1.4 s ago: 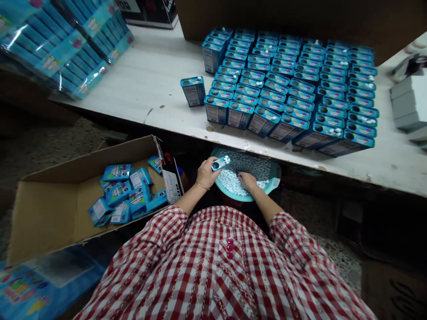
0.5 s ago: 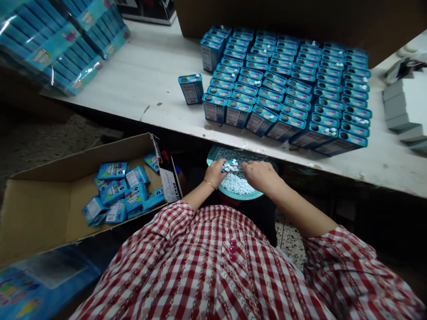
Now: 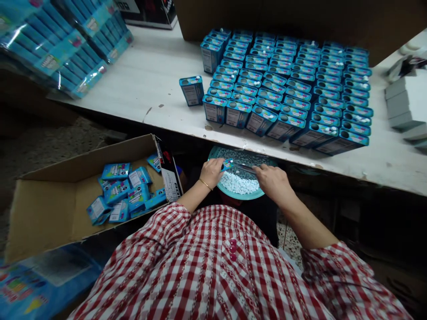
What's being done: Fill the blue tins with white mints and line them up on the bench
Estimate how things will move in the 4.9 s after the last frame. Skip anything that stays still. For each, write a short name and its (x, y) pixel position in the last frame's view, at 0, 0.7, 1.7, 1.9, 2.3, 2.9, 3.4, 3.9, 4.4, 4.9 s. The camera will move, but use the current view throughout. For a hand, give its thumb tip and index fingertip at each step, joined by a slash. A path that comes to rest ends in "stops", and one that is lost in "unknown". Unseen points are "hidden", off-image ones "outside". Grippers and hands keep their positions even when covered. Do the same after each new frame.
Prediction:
metal scoop: (244, 166) (257, 175) (253, 184) (253, 184) (243, 177) (246, 176) (245, 174) (257, 162) (247, 176) (242, 167)
blue mint tin: (226, 164) (199, 134) (206, 70) stops
blue mint tin: (192, 91) (192, 91) (208, 62) (210, 59) hidden hidden hidden hidden hidden hidden
blue mint tin: (139, 197) (139, 197) hidden hidden hidden (117, 185) (188, 209) (202, 197) (209, 178) (213, 165)
left hand: (223, 170)/(225, 162) (201, 141)/(197, 129) (202, 83)/(204, 60) (204, 76)/(196, 44) (114, 116)/(111, 111) (140, 189)/(126, 172) (197, 208)/(201, 186) (204, 197)/(202, 184) (210, 181)/(206, 169) (215, 170)/(210, 159)
right hand: (257, 173)/(254, 169) (263, 180)/(261, 175) (260, 190)/(254, 187) (259, 191)/(254, 187) (247, 185)/(247, 182) (249, 187)/(250, 181) (251, 184)/(250, 178) (248, 171)/(247, 173) (254, 180)/(250, 178) (248, 176)/(243, 171)

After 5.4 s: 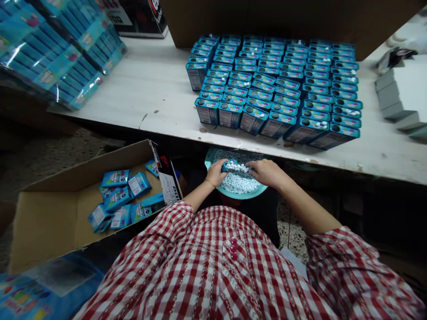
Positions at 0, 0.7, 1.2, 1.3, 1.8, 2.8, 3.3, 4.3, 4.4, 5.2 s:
blue mint tin: (227, 166) (213, 161) (212, 159) (220, 162) (225, 164) (212, 161) (216, 161) (214, 163) (212, 163) (223, 165)
left hand: (226, 172)/(229, 161) (216, 167)/(212, 158) (214, 165)/(210, 156) (221, 168)/(219, 158) (224, 170)/(225, 160) (215, 166)/(211, 157) (217, 167)/(216, 157) (215, 169)/(212, 160) (214, 169)/(211, 159) (223, 170)/(224, 160)
right hand: (250, 171)/(246, 167) (244, 178)/(241, 175) (247, 175)/(243, 169) (250, 173)/(244, 167) (245, 169)/(243, 167) (237, 177)/(235, 174) (249, 173)/(243, 166) unknown

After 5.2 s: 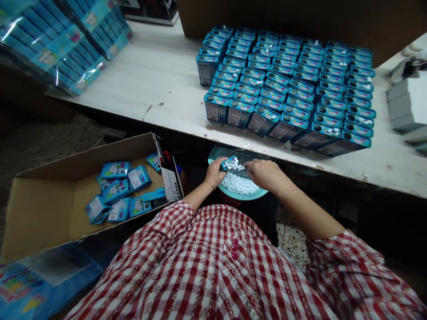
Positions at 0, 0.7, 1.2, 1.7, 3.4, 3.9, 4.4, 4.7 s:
metal scoop: (240, 166) (240, 177) (242, 169) (245, 163) (251, 173) (243, 176) (246, 181) (243, 174)
blue mint tin: (228, 164) (220, 163) (225, 165) (222, 163) hidden (205, 74) stops
blue mint tin: (139, 177) (139, 177) (139, 177) (139, 177) (139, 177) (139, 177) (142, 175) (147, 172)
left hand: (227, 169)/(228, 159) (220, 169)/(219, 159) stops
right hand: (247, 171)/(246, 168) (245, 179)/(243, 175) (251, 176)/(246, 170) (258, 172)/(254, 163) (260, 184)/(257, 175) (248, 184)/(249, 179) (251, 190)/(252, 185) (249, 182)/(248, 177)

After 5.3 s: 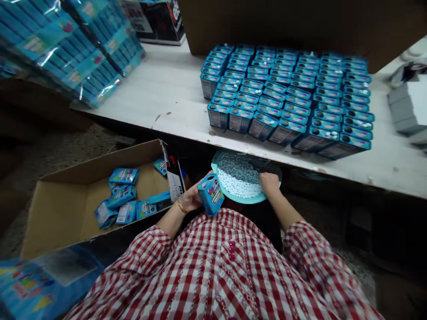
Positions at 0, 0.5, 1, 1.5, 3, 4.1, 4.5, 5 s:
metal scoop: (258, 169) (258, 177) (237, 176) (245, 169) hidden (242, 167) (256, 177) (235, 174)
blue mint tin: (211, 194) (211, 192) (209, 175) (229, 166) (220, 165) (230, 168) (224, 166) (217, 163)
left hand: (200, 187)/(215, 176) (207, 194)/(208, 181) (208, 178)/(204, 170) (228, 173)/(227, 163) (220, 171)/(214, 162) (228, 174)/(229, 165) (223, 172)/(220, 164) (217, 169)/(211, 161)
right hand: (262, 177)/(262, 180) (265, 181)/(261, 180) (243, 181)/(240, 176) (256, 176)/(250, 169) unknown

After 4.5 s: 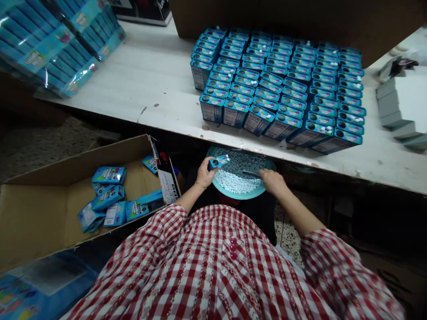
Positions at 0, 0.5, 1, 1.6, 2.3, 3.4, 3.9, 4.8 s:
metal scoop: (252, 172) (230, 170) (240, 162) (242, 162) (229, 169) (251, 163) (254, 169) (242, 174)
blue mint tin: (219, 162) (212, 160) (220, 162) (220, 163) (208, 160) (223, 169) (181, 118) (198, 81)
left hand: (218, 168)/(215, 160) (212, 166)/(205, 157) (219, 168)/(216, 159) (219, 170)/(218, 161) (208, 166)/(202, 159) (215, 173)/(220, 164) (183, 126)/(174, 115) (132, 146)/(126, 143)
right hand: (261, 176)/(256, 174) (234, 173)/(231, 170) (251, 170)/(246, 163) (255, 169)/(251, 163) (235, 173)/(233, 169) (261, 170)/(258, 163) (263, 177)/(260, 172) (248, 182)/(248, 178)

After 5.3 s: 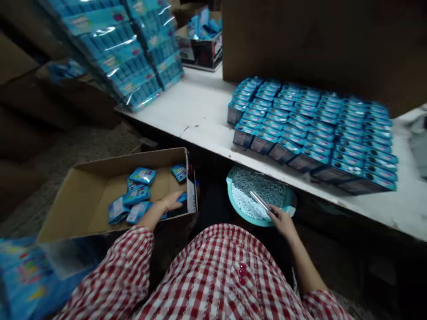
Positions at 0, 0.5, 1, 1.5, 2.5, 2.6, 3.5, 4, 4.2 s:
metal scoop: (262, 203) (266, 196) (259, 194) (250, 199) (252, 195) (252, 194) (263, 189) (260, 196) (250, 192)
blue mint tin: (181, 197) (229, 199) (250, 198) (256, 209) (237, 185) (235, 185) (256, 188) (244, 180) (241, 178)
left hand: (183, 202)/(185, 194) (225, 191)/(223, 186) (239, 193)/(233, 188) (247, 217)/(246, 201) (236, 186)/(231, 181) (234, 186)/(229, 179) (249, 194)/(252, 185) (242, 188)/(237, 178) (239, 186)/(233, 176)
right hand: (269, 211)/(267, 207) (271, 207)/(268, 201) (255, 202)/(253, 198) (255, 210)/(253, 201) (253, 199)/(251, 193) (257, 200)/(255, 193) (275, 197)/(271, 195) (263, 201)/(261, 199) (247, 189)/(247, 187)

